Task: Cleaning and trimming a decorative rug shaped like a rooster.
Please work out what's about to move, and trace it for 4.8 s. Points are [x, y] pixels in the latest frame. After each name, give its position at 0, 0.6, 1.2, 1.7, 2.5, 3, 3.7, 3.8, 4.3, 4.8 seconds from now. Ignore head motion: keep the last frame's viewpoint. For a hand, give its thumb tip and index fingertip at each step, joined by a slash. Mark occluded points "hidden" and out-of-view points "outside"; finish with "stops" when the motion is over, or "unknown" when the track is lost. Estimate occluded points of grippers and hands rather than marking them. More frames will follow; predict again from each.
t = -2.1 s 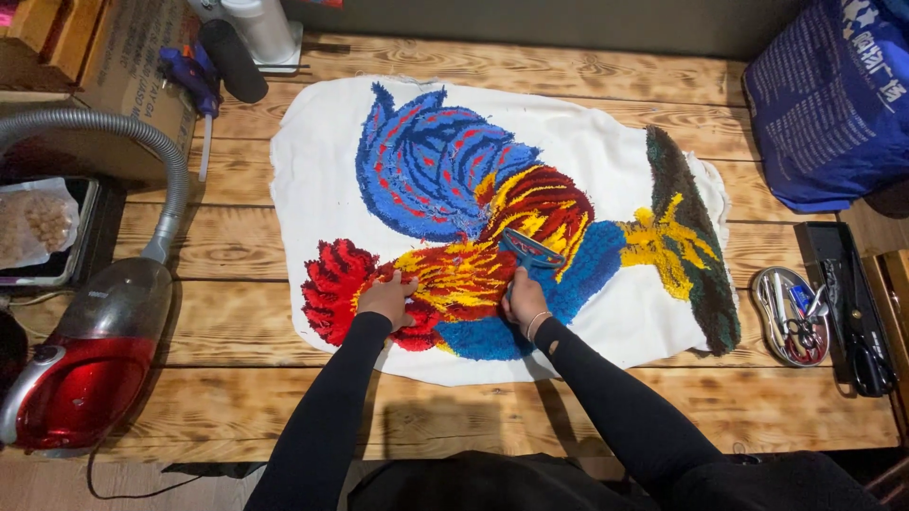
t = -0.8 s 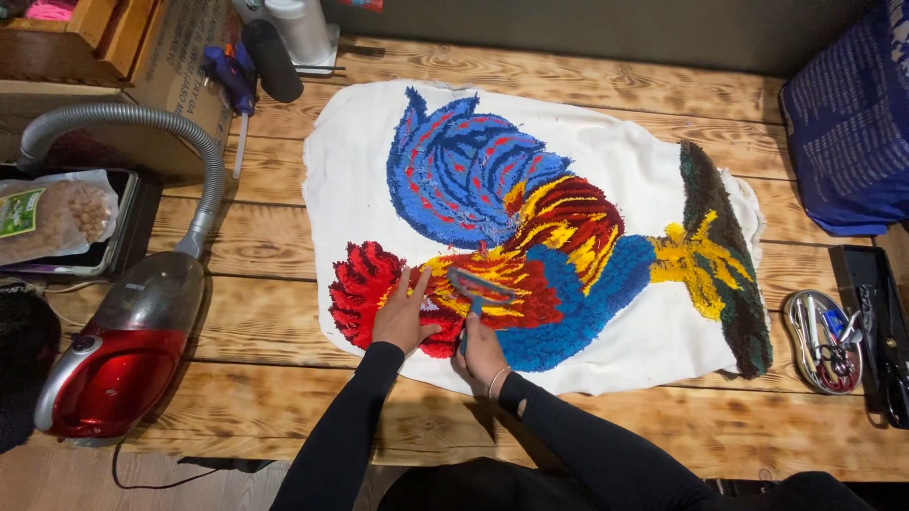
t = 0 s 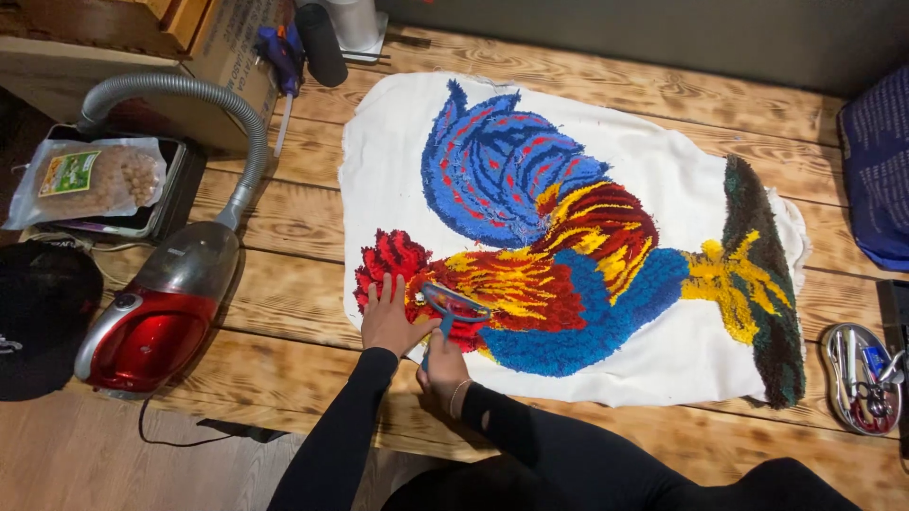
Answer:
teal lint scraper brush: [452, 311] [475, 314] [457, 307] [413, 307] [463, 233] [491, 160] [480, 217] [509, 187] [545, 167] [527, 130]
left hand: [442, 324]/[398, 275] [389, 305]/[386, 285] [370, 311]/[365, 292] [357, 308]/[347, 272] [345, 270]/[344, 245] [461, 255]/[434, 217] [471, 252]/[436, 213] stops
right hand: [441, 323]/[432, 354] [459, 330]/[445, 360] [439, 322]/[425, 361] [396, 325]/[386, 358] [468, 261]/[469, 280] [497, 177]/[504, 194] [481, 235]/[483, 256] [502, 212]/[501, 232] [530, 186]/[523, 214] [512, 145]/[506, 178]

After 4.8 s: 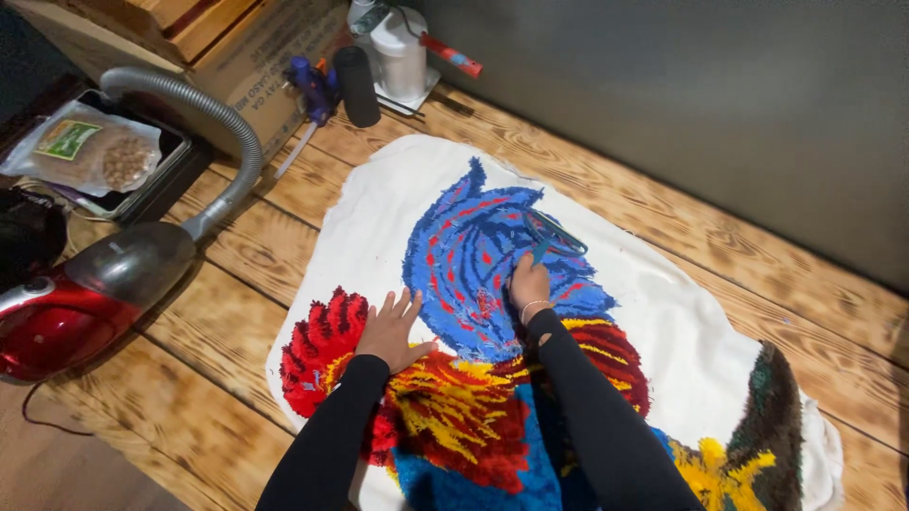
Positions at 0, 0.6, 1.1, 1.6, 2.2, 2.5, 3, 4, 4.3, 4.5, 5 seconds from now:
teal lint scraper brush: [548, 240] [482, 237] [461, 230] [448, 268] [492, 286] [498, 308] [523, 310] [523, 318] stops
red handheld vacuum cleaner with grey hose: [97, 288] [97, 288] [97, 288] [97, 288] [97, 288] [97, 288] [97, 288] [97, 288] [92, 291] [100, 290] [12, 307]
left hand: [437, 346]/[418, 291] [438, 339]/[420, 286] [436, 338]/[419, 285] [441, 338]/[409, 280] [427, 333]/[392, 297] [405, 329]/[410, 306] [274, 284]/[360, 280] [161, 289]/[177, 274] [73, 290]/[43, 277] [86, 283]/[62, 289] [22, 306]/[23, 307]
right hand: [527, 250]/[511, 280] [461, 255]/[453, 280] [453, 245]/[453, 274] [454, 291]/[463, 317] [511, 307]/[531, 336] [517, 333]/[535, 362] [491, 336]/[505, 319] [308, 222]/[330, 220] [246, 140]/[279, 111] [213, 133]/[245, 106] [147, 133]/[174, 122]

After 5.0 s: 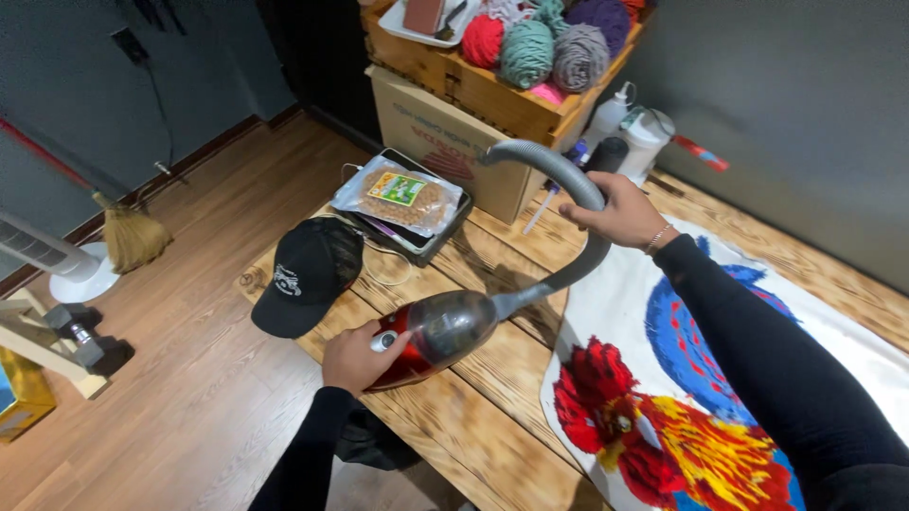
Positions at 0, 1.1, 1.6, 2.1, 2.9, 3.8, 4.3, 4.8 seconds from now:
red handheld vacuum cleaner with grey hose: [426, 335] [381, 430] [370, 429] [421, 429] [459, 423] [482, 412] [480, 414] [464, 403]
left hand: [406, 333]/[386, 332] [365, 393]/[341, 394] [348, 390]/[315, 407] [415, 383]/[387, 387] [469, 388]/[433, 385] [491, 385]/[456, 375] [544, 392]/[525, 381] [571, 440]/[563, 428]
right hand: [568, 207]/[578, 199] [589, 322]/[593, 329] [521, 342]/[531, 354] [627, 496]/[625, 502] outside/[617, 510] [716, 499]/[704, 495] [648, 446]/[644, 449] [737, 499]/outside

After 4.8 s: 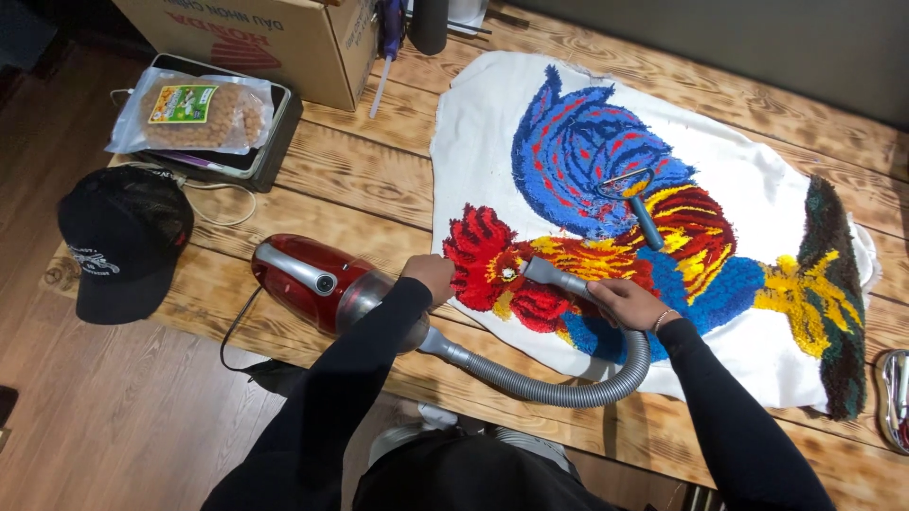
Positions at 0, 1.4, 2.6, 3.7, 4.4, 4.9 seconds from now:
red handheld vacuum cleaner with grey hose: [341, 295] [339, 299] [326, 306] [323, 312] stops
left hand: [450, 291]/[443, 283] [468, 298]/[484, 267] [505, 297]/[504, 265] [511, 310]/[515, 289] stops
right hand: [591, 285]/[590, 305] [594, 318]/[589, 322] [587, 328]/[581, 338] [649, 332]/[639, 353] [614, 299]/[605, 315] [590, 285]/[586, 295]

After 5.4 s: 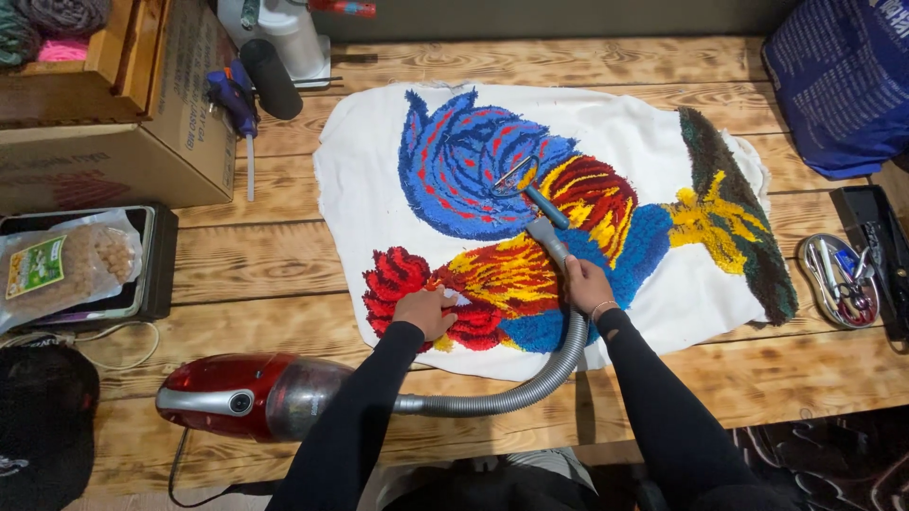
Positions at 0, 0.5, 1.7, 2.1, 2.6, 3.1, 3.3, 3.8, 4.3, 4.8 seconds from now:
teal lint scraper brush: [527, 187] [527, 187] [547, 172] [531, 177] [545, 184] [532, 184] [527, 188] [443, 185] [391, 194] [366, 187]
red handheld vacuum cleaner with grey hose: [267, 397] [267, 393] [302, 363] [314, 370] [298, 381] [298, 379] [296, 374] [277, 381] [265, 390] [258, 396]
left hand: [454, 317]/[455, 298] [459, 317]/[458, 296] [571, 191]/[558, 212] [546, 205]/[538, 215] [534, 212]/[532, 218] [519, 206]/[514, 232] [515, 212]/[507, 233] [447, 202]/[451, 223] [408, 201]/[410, 203] [386, 195]/[384, 192]
right hand: [567, 256]/[561, 272] [526, 240]/[523, 256] [614, 267]/[605, 286] [606, 271]/[603, 288] [617, 257]/[611, 275] [595, 232]/[584, 242] [586, 223]/[573, 231] [552, 209]/[548, 227] [500, 228]/[506, 247] [487, 231]/[491, 244]

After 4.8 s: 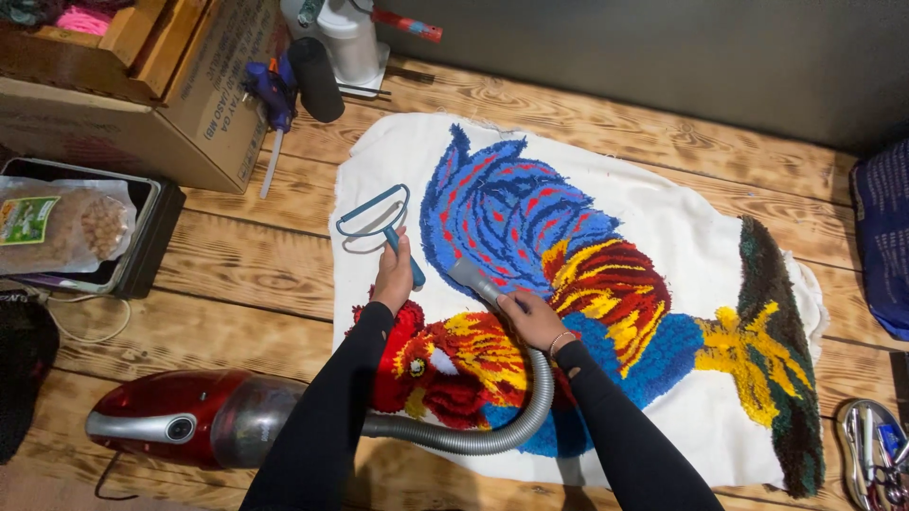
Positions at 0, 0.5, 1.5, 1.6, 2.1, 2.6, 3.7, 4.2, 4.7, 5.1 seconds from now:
teal lint scraper brush: [384, 226] [390, 197] [416, 157] [422, 153] [425, 166] [441, 172] [457, 195] stops
red handheld vacuum cleaner with grey hose: [210, 419] [218, 411] [525, 360] [528, 362] [498, 354] [531, 355] [541, 370] [557, 377] [552, 378] [548, 368]
left hand: [404, 237]/[404, 228] [405, 212]/[406, 206] [428, 175]/[426, 168] [434, 171]/[436, 163] [435, 167]/[445, 165] [450, 184]/[455, 176] [462, 211]/[472, 204] stops
right hand: [499, 300]/[501, 312] [490, 248]/[491, 259] [511, 226]/[512, 243] [522, 236]/[521, 254] [491, 204]/[490, 221] [529, 228]/[525, 246] [604, 250]/[588, 269] [606, 276]/[596, 289] [576, 269]/[567, 276] [527, 253]/[525, 242]

